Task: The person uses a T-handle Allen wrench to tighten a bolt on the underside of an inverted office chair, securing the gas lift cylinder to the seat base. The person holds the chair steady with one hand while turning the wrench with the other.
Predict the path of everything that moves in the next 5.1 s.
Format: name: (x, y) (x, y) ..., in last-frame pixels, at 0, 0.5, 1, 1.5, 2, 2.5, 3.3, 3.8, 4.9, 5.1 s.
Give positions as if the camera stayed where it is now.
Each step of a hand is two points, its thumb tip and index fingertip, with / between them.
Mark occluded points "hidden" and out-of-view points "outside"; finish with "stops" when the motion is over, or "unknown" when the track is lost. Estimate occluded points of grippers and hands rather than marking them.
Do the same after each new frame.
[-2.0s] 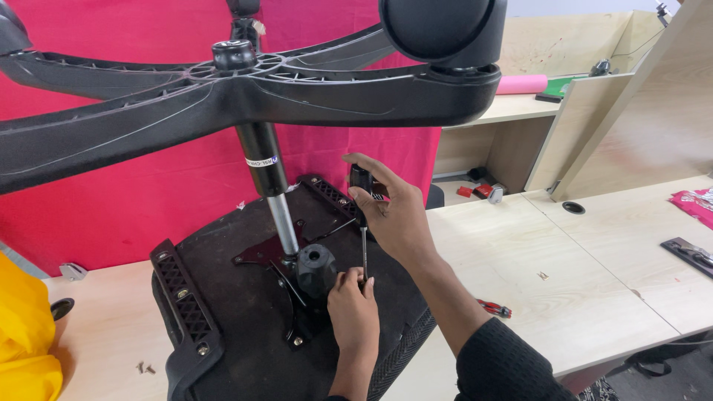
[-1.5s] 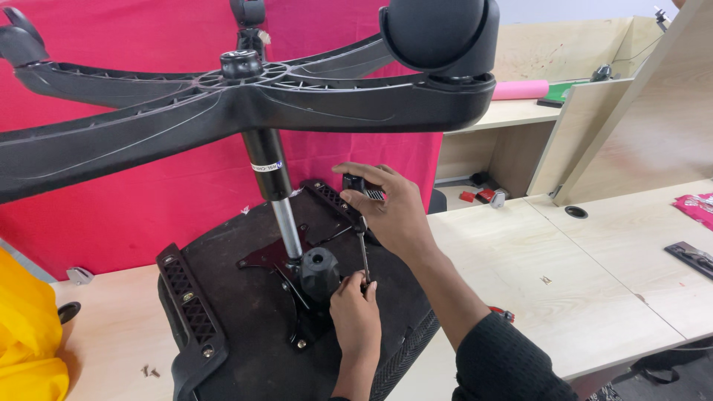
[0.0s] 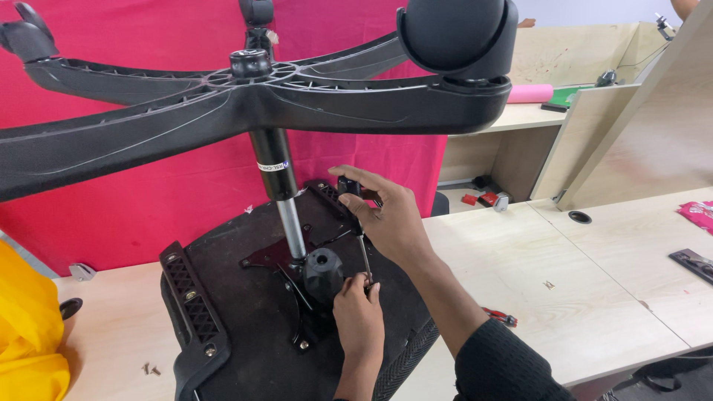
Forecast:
right hand: (339, 202)/(333, 172) (340, 202)/(336, 170) (342, 198)/(338, 168) (341, 200)/(337, 170) (343, 198)/(338, 169) (344, 198)/(339, 169) (344, 200)/(344, 168) (341, 201)/(336, 174) (355, 201)/(356, 174) (344, 205)/(344, 176)

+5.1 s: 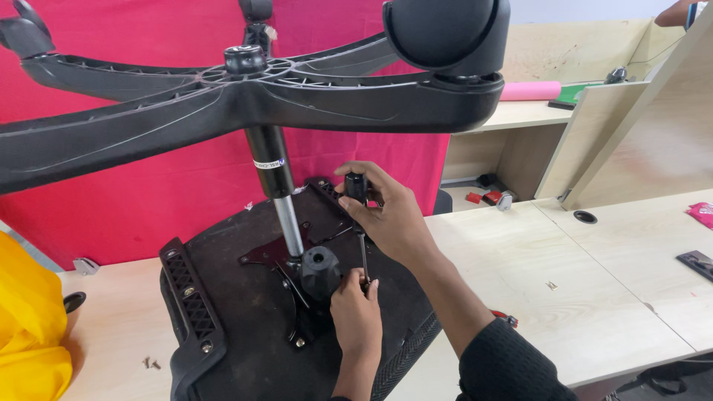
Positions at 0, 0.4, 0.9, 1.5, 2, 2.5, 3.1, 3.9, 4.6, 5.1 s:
right hand: (342, 202)/(341, 173) (347, 194)/(352, 171) (343, 196)/(340, 169) (345, 198)/(333, 173) (347, 193)/(336, 167) (343, 197)/(345, 161) (342, 199)/(341, 166) (349, 202)/(358, 163) (355, 204)/(353, 176) (351, 204)/(354, 163)

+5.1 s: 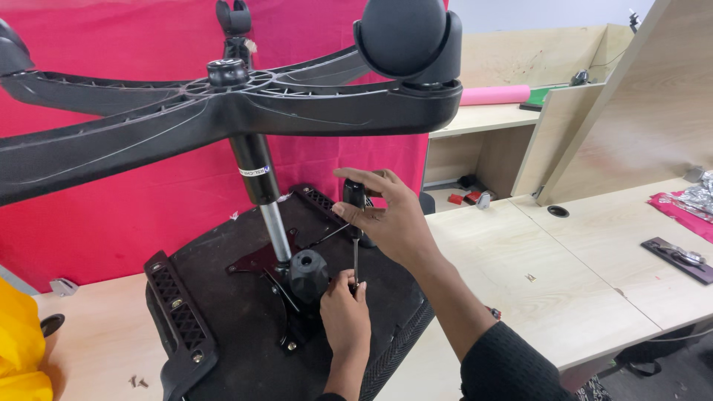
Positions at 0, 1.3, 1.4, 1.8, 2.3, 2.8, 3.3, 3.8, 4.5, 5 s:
right hand: (336, 209)/(338, 170) (345, 201)/(340, 167) (346, 193)/(338, 161) (344, 200)/(335, 170) (355, 197)/(347, 169) (339, 215)/(343, 179) (343, 206)/(343, 170) stops

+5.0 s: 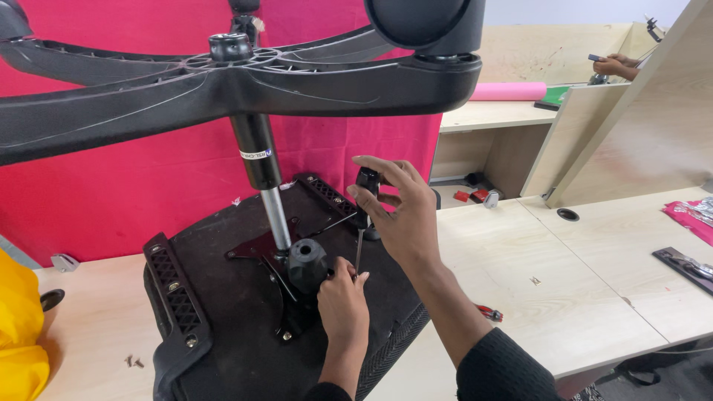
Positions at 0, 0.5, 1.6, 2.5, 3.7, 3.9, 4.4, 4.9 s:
black-handled screwdriver: (361, 225) (363, 225) (374, 232) (349, 276) (366, 379) (359, 384) (341, 389) (320, 377)
small metal bolt: hidden hidden hidden (330, 310) hidden hidden (266, 349) (253, 316)
left hand: (364, 274)/(352, 276) (365, 277)/(351, 267) (367, 280)/(361, 266) (340, 291)/(340, 283) (305, 324)/(300, 306) (292, 327)/(288, 315) (290, 325)/(290, 320) (277, 301)/(275, 296)
right hand: (350, 191)/(356, 159) (356, 197)/(362, 156) (360, 201)/(363, 174) (332, 282)/(346, 260) (305, 319)/(308, 324) (292, 329)/(297, 333) (297, 332)/(295, 324) (284, 328)/(281, 299)

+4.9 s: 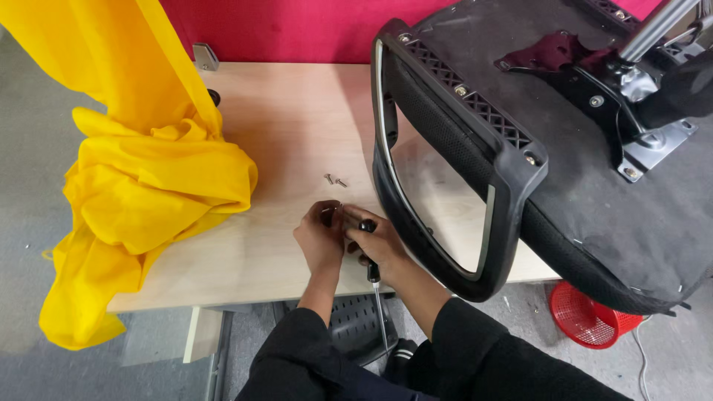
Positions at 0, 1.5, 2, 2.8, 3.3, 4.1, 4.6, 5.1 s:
black-handled screwdriver: (374, 278) (424, 207) (397, 190) (408, 183) (391, 180) (382, 181) (373, 181) (381, 180)
small metal bolt: (332, 211) (238, 267) stops
left hand: (338, 210)/(336, 206) (381, 249)/(388, 246) (381, 236)/(384, 229) (378, 236)/(373, 229) (381, 236)/(376, 228) (377, 240)/(372, 234) stops
right hand: (346, 232)/(342, 208) (478, 133)/(463, 149) (410, 153)/(422, 125) (416, 143)/(428, 106) (375, 138)/(385, 107) (380, 114)/(373, 132) (384, 95)/(371, 140) (384, 86)/(383, 138)

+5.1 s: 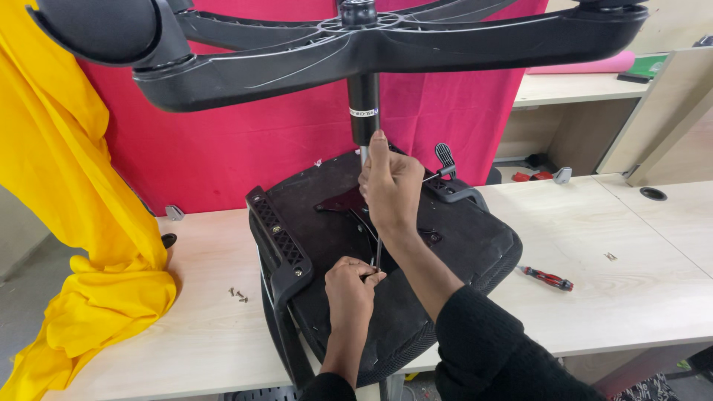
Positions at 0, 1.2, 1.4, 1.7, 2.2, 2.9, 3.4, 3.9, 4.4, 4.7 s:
right hand: (375, 136)/(378, 180) (371, 184)/(370, 152) (377, 180)/(372, 145) (357, 185)/(360, 145) (364, 185)/(366, 151) (374, 180)/(368, 149) (376, 179)/(370, 146) (378, 175)/(373, 150) (374, 173)/(371, 153) (382, 180)/(381, 146)

